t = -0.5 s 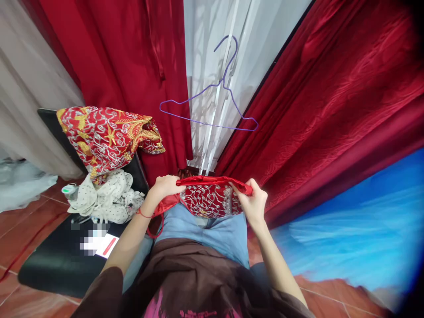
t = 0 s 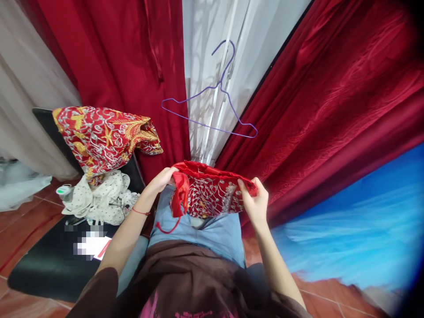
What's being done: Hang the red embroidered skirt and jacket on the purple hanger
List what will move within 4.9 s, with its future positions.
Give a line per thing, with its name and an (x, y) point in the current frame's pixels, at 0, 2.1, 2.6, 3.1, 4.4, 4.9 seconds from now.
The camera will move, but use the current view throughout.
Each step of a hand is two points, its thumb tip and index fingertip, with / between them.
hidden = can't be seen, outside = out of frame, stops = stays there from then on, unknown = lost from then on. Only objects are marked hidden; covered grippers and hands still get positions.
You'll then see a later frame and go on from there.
red embroidered skirt: (209, 191) hidden (112, 142) (102, 146) (12, 146) (128, 160)
left hand: (180, 169)/(178, 176) (130, 121)/(134, 124) unknown

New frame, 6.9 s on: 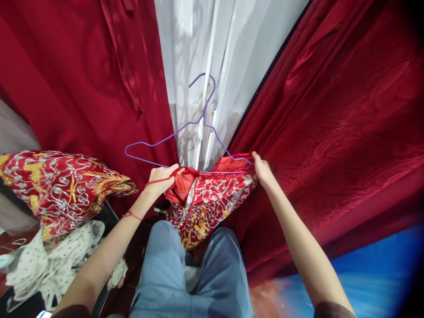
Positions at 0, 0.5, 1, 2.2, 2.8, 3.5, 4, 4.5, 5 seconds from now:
red embroidered skirt: (207, 199) (210, 199) (210, 197) (200, 204) (193, 192) (187, 187) (191, 194) (197, 192) (196, 196)
left hand: (181, 171)/(175, 174) (186, 170)/(181, 174) (184, 175)/(180, 177) (140, 197)/(141, 198) (131, 149)/(130, 152) (139, 114)/(136, 116) (161, 169)/(165, 163) unknown

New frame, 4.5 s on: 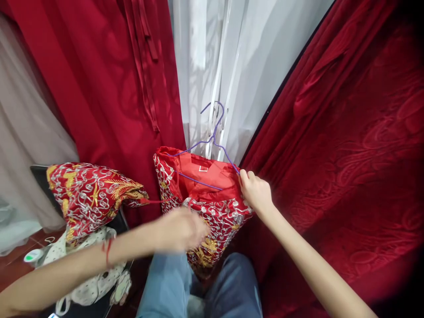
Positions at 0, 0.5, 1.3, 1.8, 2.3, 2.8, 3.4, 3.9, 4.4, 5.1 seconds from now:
red embroidered skirt: (204, 210) (202, 214) (205, 212) (208, 209) (216, 208) (217, 209) (217, 211) (218, 214) (213, 211) (208, 205)
purple wire hanger: (208, 154) (208, 153) (216, 149) (215, 148) (217, 146) stops
right hand: (243, 178)/(243, 178) (241, 178)/(244, 167) (210, 180)/(206, 178) (197, 165)/(197, 165) (198, 158)/(195, 159) stops

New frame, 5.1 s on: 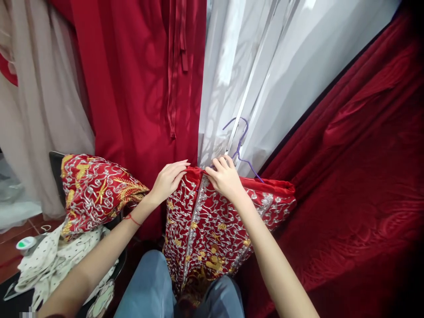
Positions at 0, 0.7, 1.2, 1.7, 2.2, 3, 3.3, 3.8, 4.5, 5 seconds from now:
red embroidered skirt: (215, 225) (217, 227) (220, 217) (220, 212) (223, 213) (222, 213) (223, 214) (219, 214) (215, 221) (210, 223)
left hand: (186, 174)/(191, 170) (204, 176)/(199, 175) (207, 178)/(201, 178) (207, 178)/(200, 179) (207, 178)/(200, 179) (187, 240)/(187, 238) (189, 237)/(192, 234) (193, 239)/(195, 242) (188, 233)/(184, 238) (176, 166)/(176, 176)
right hand: (208, 171)/(208, 171) (204, 170)/(207, 170) (196, 222)/(197, 222) (192, 218)/(190, 223) (195, 218)/(195, 222) (193, 230)/(191, 232) (190, 235)/(188, 238) (195, 209)/(193, 211) (214, 196)/(214, 199) (284, 198)/(278, 188)

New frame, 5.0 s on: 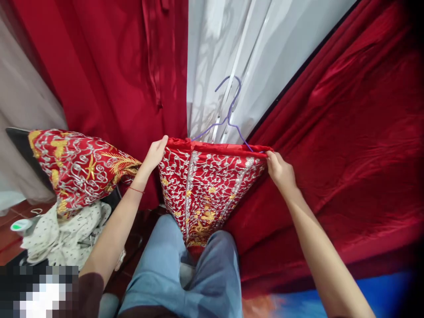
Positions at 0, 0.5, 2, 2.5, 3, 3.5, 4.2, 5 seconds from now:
red embroidered skirt: (205, 185) (211, 192) (206, 196) (206, 195) (204, 195) (204, 196) (204, 195) (203, 201)
left hand: (168, 135)/(169, 147) (191, 123)/(189, 131) (180, 214)/(182, 212) (188, 223)/(187, 216) (177, 212)/(178, 213) (172, 208)/(181, 215) (171, 204)/(169, 202) (169, 207)/(170, 201)
right hand: (268, 159)/(264, 151) (275, 163)/(269, 160) (176, 213)/(174, 206) (195, 219)/(192, 226) (181, 222)/(181, 225) (173, 228)/(171, 231) (178, 235)/(176, 232) (187, 223)/(187, 220)

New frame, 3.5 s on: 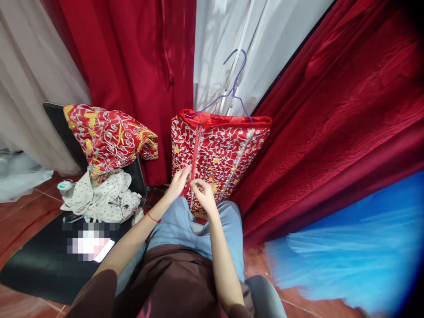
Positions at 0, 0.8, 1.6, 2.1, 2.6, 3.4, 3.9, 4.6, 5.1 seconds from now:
left hand: (191, 166)/(196, 174) (187, 167)/(184, 167) (187, 167)/(186, 165) (194, 172)/(193, 176) (194, 170)/(190, 176) (173, 156)/(169, 154) (182, 141)/(181, 139) (192, 120)/(190, 125) (194, 119)/(192, 121)
right hand: (191, 183)/(189, 186) (195, 189)/(193, 187) (203, 176)/(203, 175) (198, 167)/(195, 165) (204, 168)/(203, 159) (225, 163)/(222, 164) (228, 148)/(226, 142) (210, 123)/(207, 126) (216, 120)/(212, 124)

